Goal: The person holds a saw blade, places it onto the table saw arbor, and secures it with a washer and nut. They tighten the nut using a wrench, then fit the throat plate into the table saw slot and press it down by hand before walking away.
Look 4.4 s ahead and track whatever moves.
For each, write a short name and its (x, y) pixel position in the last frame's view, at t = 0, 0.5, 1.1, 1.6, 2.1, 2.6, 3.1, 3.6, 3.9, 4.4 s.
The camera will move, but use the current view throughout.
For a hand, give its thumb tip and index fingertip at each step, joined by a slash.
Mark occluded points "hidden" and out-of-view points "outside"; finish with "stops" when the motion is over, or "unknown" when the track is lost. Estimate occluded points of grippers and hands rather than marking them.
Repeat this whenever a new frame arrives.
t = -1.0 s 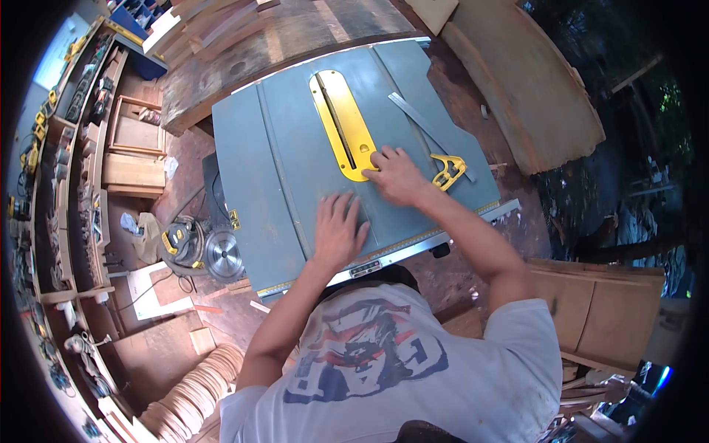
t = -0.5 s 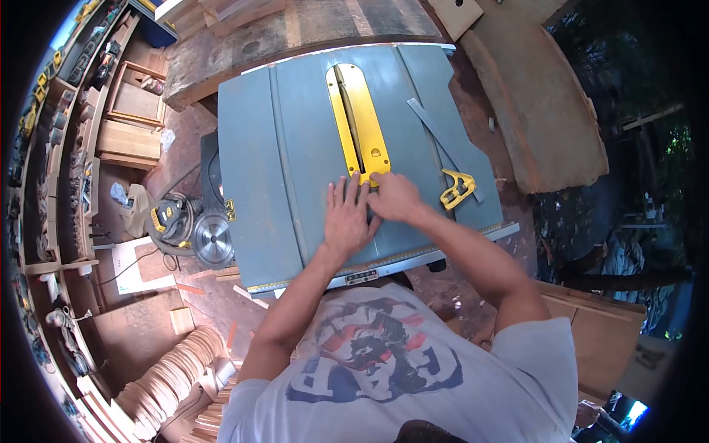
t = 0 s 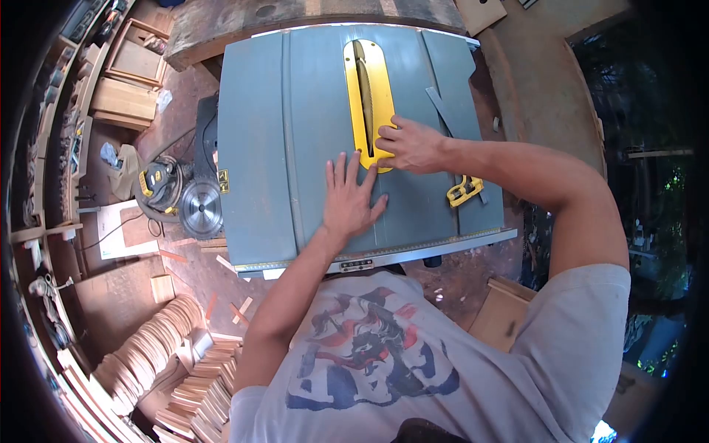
yellow combination square with steel ruler: (462, 184) (462, 184) (462, 184) (462, 184) (462, 184) (462, 184) (462, 184) (481, 170) (217, 280) (225, 190)
left hand: (383, 196)/(374, 164) (356, 242)/(349, 221) (269, 229)/(250, 213) (274, 235)/(256, 215) (273, 239)/(254, 219) (275, 241)/(255, 221) (278, 272)/(257, 254) (226, 318)/(208, 307) (187, 286)/(194, 267) (225, 184)/(226, 188)
right hand: (399, 162)/(381, 163) (454, 252)/(455, 243) (355, 249)/(351, 244) (346, 252)/(347, 247) (348, 252)/(344, 246) (349, 247)/(348, 242) (441, 248)/(455, 241) (478, 180)/(488, 176) (225, 281)/(234, 259) (232, 322)/(243, 302)

